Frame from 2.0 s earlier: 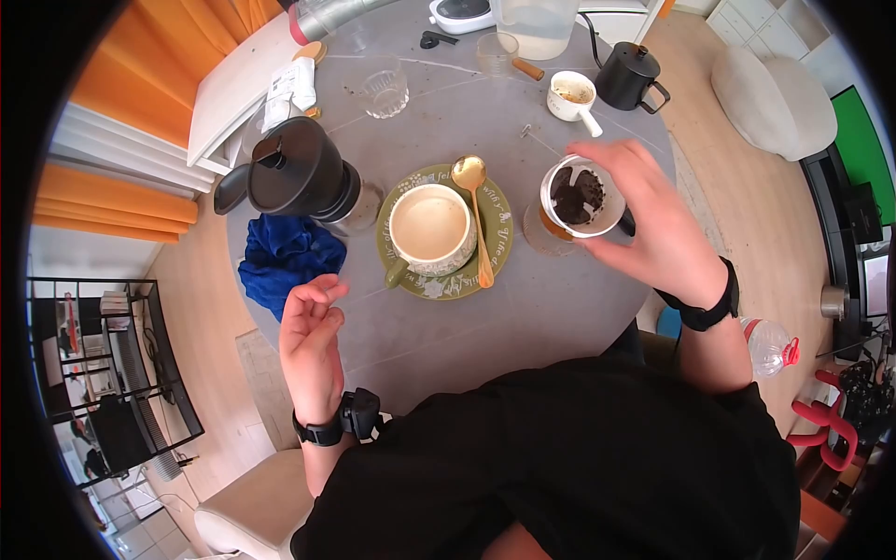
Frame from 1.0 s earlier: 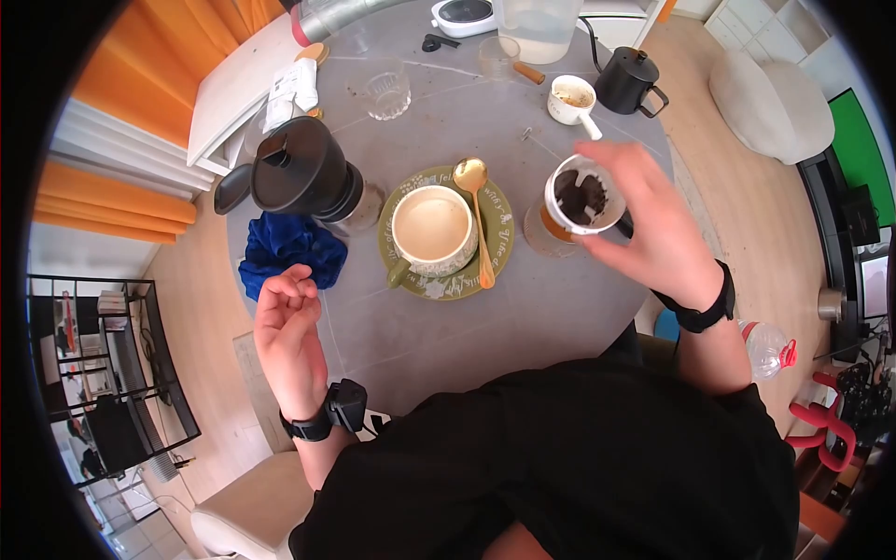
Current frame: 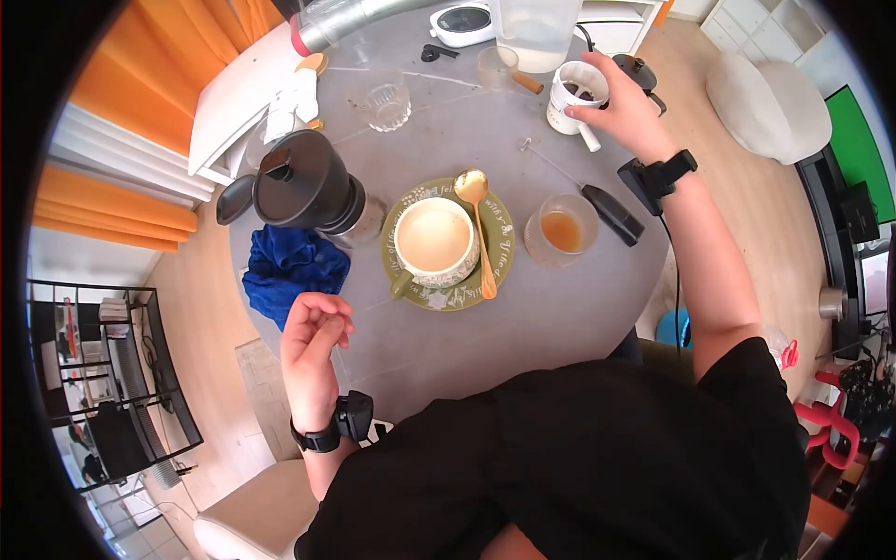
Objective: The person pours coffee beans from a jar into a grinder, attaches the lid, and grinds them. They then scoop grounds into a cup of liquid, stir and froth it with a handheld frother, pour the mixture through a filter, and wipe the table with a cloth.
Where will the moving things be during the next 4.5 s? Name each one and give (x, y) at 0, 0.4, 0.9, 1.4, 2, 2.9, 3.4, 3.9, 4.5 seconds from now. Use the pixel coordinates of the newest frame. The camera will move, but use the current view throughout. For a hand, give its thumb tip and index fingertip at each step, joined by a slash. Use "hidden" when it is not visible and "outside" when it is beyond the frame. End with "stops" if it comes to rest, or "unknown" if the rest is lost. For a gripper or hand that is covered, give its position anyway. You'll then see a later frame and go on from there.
ribbed clear glass tumbler: (561, 231) (561, 231) (566, 216) (494, 201) (476, 214) (560, 203) (555, 192) (548, 195) (548, 195)
floral mug with green handle: (435, 242) (435, 242) (431, 241) (444, 258) (454, 273) (454, 273) (460, 282) (450, 270) (482, 287)
left hand: (336, 323)/(333, 308) (399, 304)/(393, 288) (392, 273)/(409, 292) (402, 295)/(419, 313) (411, 299)/(426, 323) (394, 302)/(415, 332) (408, 306)/(418, 339) (397, 304)/(413, 334) (415, 312)/(424, 344)
right hand: (568, 110)/(582, 57) (564, 257)/(575, 164) (553, 255)/(562, 181) (508, 219)/(468, 181) (484, 225)/(448, 242) (551, 225)/(575, 156) (547, 216)/(572, 149) (543, 214)/(571, 147) (542, 209)/(572, 144)

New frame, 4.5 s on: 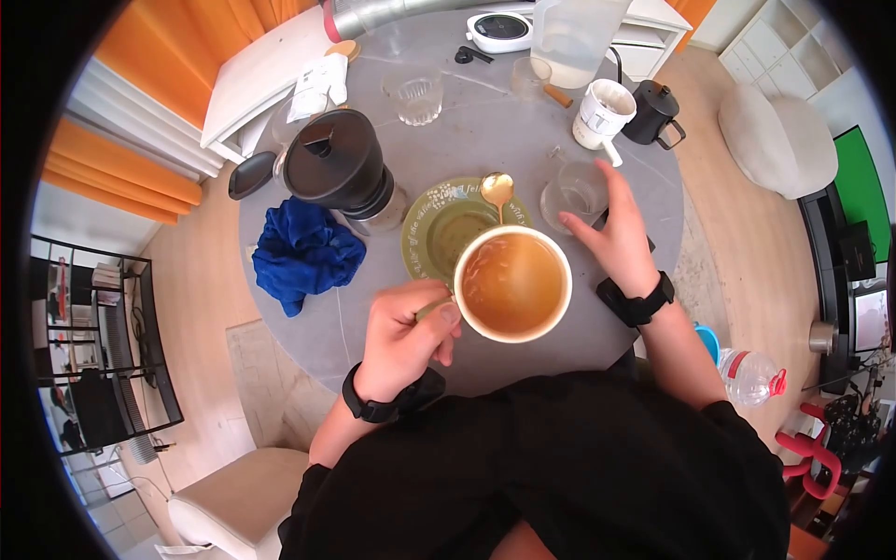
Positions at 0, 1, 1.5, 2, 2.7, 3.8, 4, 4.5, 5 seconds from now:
floral mug with green handle: (512, 284) (519, 285) (529, 281) (500, 289) (418, 301) (517, 203) (544, 200) (526, 178) (502, 118)
black handheld milk frother: (602, 221) (602, 221) hidden hidden hidden (739, 224) (728, 212) (633, 93) (616, 6)
left hand: (443, 303)/(447, 336) (452, 298)/(452, 334) (474, 301)/(467, 331) (445, 308)/(437, 341) (351, 319)/(374, 348) (484, 239)/(465, 257) (511, 239)/(491, 244) (492, 210)/(481, 218) (459, 147)/(459, 157)
right hand: (566, 217)/(600, 159) (564, 219)/(596, 162) (565, 220)/(597, 162) (566, 220)/(597, 167) (583, 259)/(606, 188) (738, 253)/(781, 197) (703, 249)/(762, 169) (598, 143)/(645, 33) (577, 67)/outside

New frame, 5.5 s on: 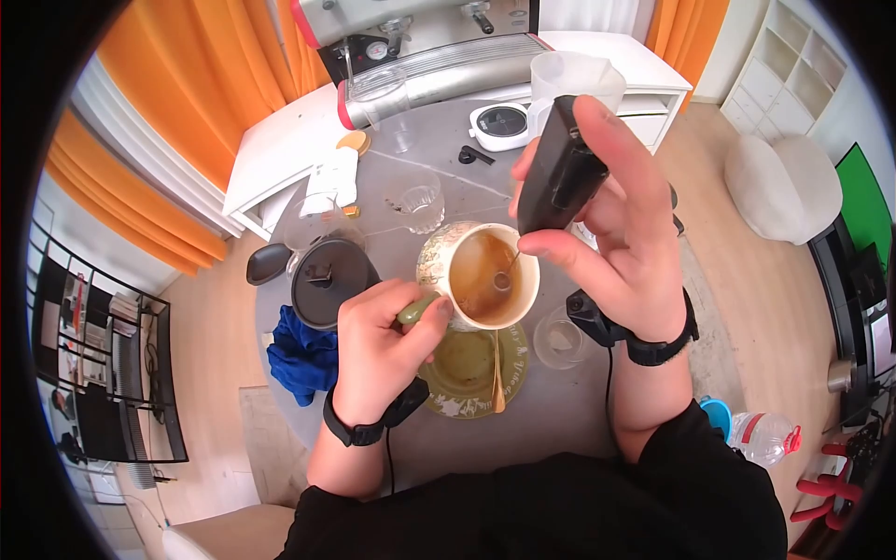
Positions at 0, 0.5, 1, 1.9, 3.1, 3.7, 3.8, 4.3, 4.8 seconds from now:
floral mug with green handle: (480, 274) (475, 277) (475, 279) (477, 297) (474, 301) (473, 303) (473, 301) (470, 282) (471, 280)
black handheld milk frother: (560, 168) (544, 183) (545, 180) (542, 180) hidden (537, 184) stops
left hand: (441, 305)/(440, 312) (437, 307)/(437, 311) (437, 310)/(436, 315) (442, 316)/(425, 332) (440, 321)/(424, 334) (438, 321)/(422, 334) (439, 321)/(421, 334) (435, 317)/(424, 320) (436, 318)/(423, 315)
right hand: (524, 248)/(555, 89) (510, 269)/(526, 120) (508, 268)/(529, 112) (508, 263)/(516, 129) unknown

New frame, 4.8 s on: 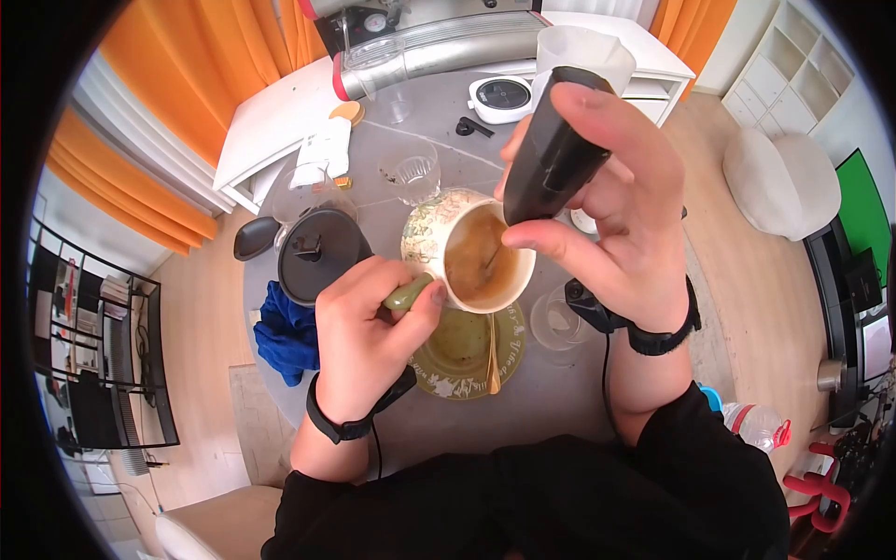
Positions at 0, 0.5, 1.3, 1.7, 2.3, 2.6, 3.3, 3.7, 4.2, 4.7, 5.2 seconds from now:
floral mug with green handle: (470, 252) (470, 255) (475, 282) (482, 284) (468, 320) (486, 323) (551, 285) (571, 289) (587, 309) (547, 273) (448, 351)
black handheld milk frother: (554, 148) (566, 150) (632, 127) (665, 148) (705, 282) (669, 299) (625, 312) stops
left hand: (432, 292)/(417, 289) (431, 289)/(415, 294) (434, 288)/(429, 323) (437, 295)/(430, 336) (398, 329)/(418, 352) (433, 339)/(442, 364) (544, 330)/(517, 338) (565, 347)/(553, 347) (563, 363)/(563, 362) (511, 304)/(500, 330) (403, 375)/(413, 395)
right hand: (508, 238)/(540, 78) (514, 238)/(561, 84) (582, 184)/(753, 66) (633, 245)/(824, 75) (704, 301)/(737, 268) (674, 309)/(697, 299) (636, 341)/(655, 316) (635, 349)/(654, 320) (634, 353)/(652, 319) (639, 355)/(657, 320) (570, 356)/(598, 278)

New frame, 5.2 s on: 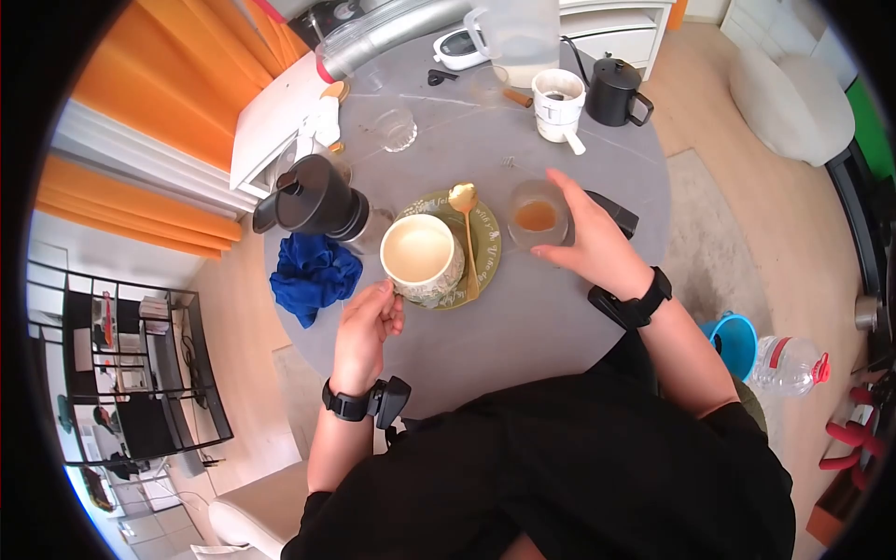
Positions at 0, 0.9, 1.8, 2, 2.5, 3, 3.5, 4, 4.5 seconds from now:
ribbed clear glass tumbler: (538, 214) (477, 137) (444, 112) stops
black handheld milk frother: (612, 213) (612, 213) (612, 213) (612, 213) (612, 213) (612, 213) (610, 217) (607, 263) (360, 381)
blue cloth: (314, 276) (314, 276) (314, 276) (314, 276) (315, 270) (414, 382) (698, 288) (707, 212) (554, 192)
left hand: (381, 282)/(394, 302) (397, 277)/(401, 295) (409, 290)/(422, 294) (401, 292)/(411, 303) (308, 284)/(290, 262) (421, 404)/(392, 375) (592, 231)/(599, 223) (612, 295)/(633, 265) (353, 393)/(360, 386)
right hand: (539, 251)/(552, 170) (458, 159)/(484, 101) (432, 130)/(452, 88) (428, 138)/(453, 83) (476, 316)/(449, 277) (443, 434)/(400, 327) (724, 303)/(750, 246) (737, 202)/(756, 159) (505, 148)/(477, 120)

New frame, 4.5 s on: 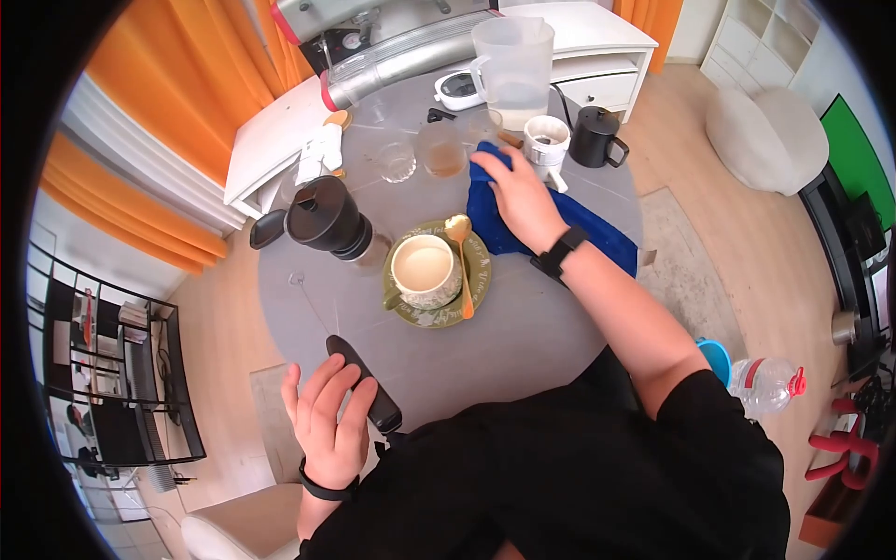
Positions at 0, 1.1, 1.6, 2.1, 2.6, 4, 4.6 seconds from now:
black handheld milk frother: (364, 384) (401, 363) (499, 343) (574, 300) (561, 248) stops
blue cloth: (539, 224) (566, 309) (665, 293) (645, 226) (693, 268) (492, 362) (422, 380)
left hand: (359, 392)/(371, 381) (392, 379)/(408, 359) (486, 362)/(520, 341) (571, 322)/(587, 308) (569, 278)/(576, 271) (341, 359)/(345, 348) (381, 416)/(349, 375)
right hand: (498, 184)/(476, 158) (526, 346)/(502, 311) (676, 292)/(666, 280) (649, 234)/(628, 202) (705, 274)/(695, 229) (447, 372)/(428, 330) (429, 260)/(432, 256)

